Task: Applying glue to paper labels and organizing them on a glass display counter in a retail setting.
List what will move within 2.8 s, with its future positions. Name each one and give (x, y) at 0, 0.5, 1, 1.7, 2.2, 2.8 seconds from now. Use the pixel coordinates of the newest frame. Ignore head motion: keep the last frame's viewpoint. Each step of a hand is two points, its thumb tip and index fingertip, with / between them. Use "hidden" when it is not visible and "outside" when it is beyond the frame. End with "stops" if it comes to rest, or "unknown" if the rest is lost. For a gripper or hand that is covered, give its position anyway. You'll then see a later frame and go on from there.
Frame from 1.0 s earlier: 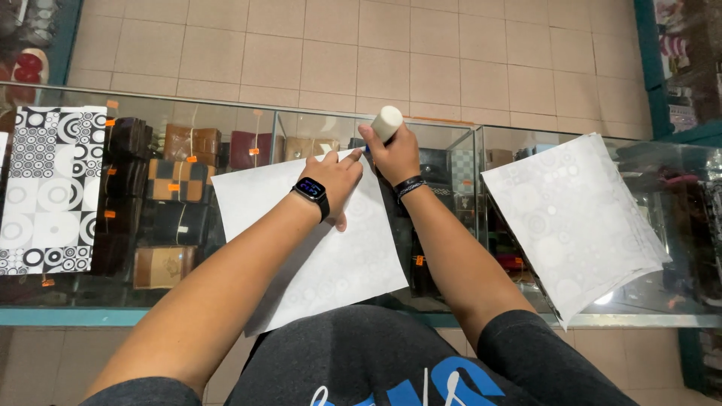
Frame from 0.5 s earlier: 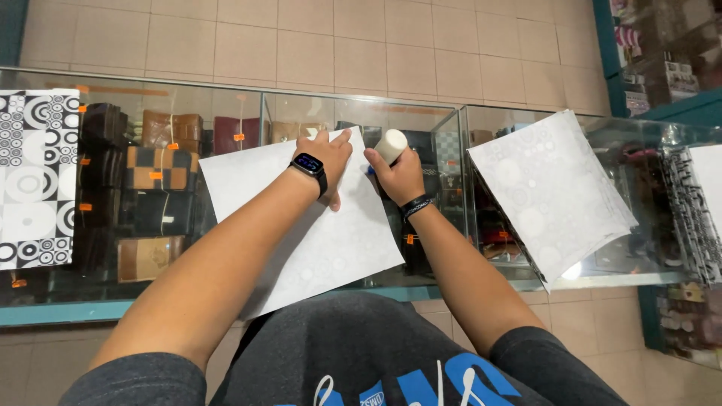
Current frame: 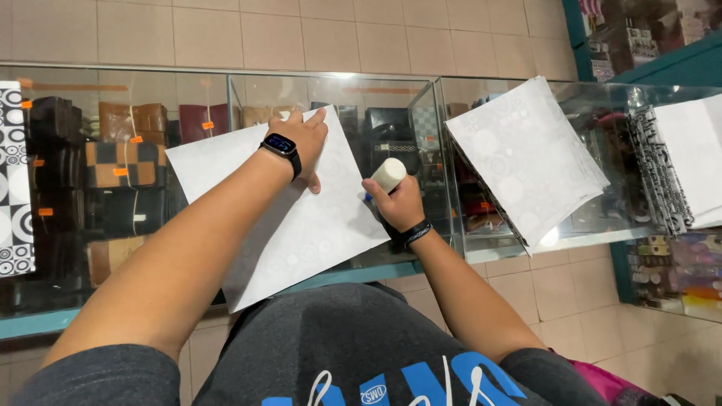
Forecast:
white glue bottle with blue tip: (386, 178) (423, 222) (382, 130) (292, 68) (330, 123) (379, 200)
white paper sheet: (282, 205) (278, 203) (253, 202) (254, 210) stops
left hand: (319, 191)/(318, 136) (317, 205)/(320, 186) (281, 181)/(291, 150) (304, 172)/(276, 106) (309, 178)/(275, 113) (305, 176)/(272, 106)
right hand: (363, 182)/(382, 188) (410, 220)/(410, 223) (366, 126)/(371, 136) (268, 75)/(295, 86) (311, 130)/(329, 133) (359, 208)/(367, 210)

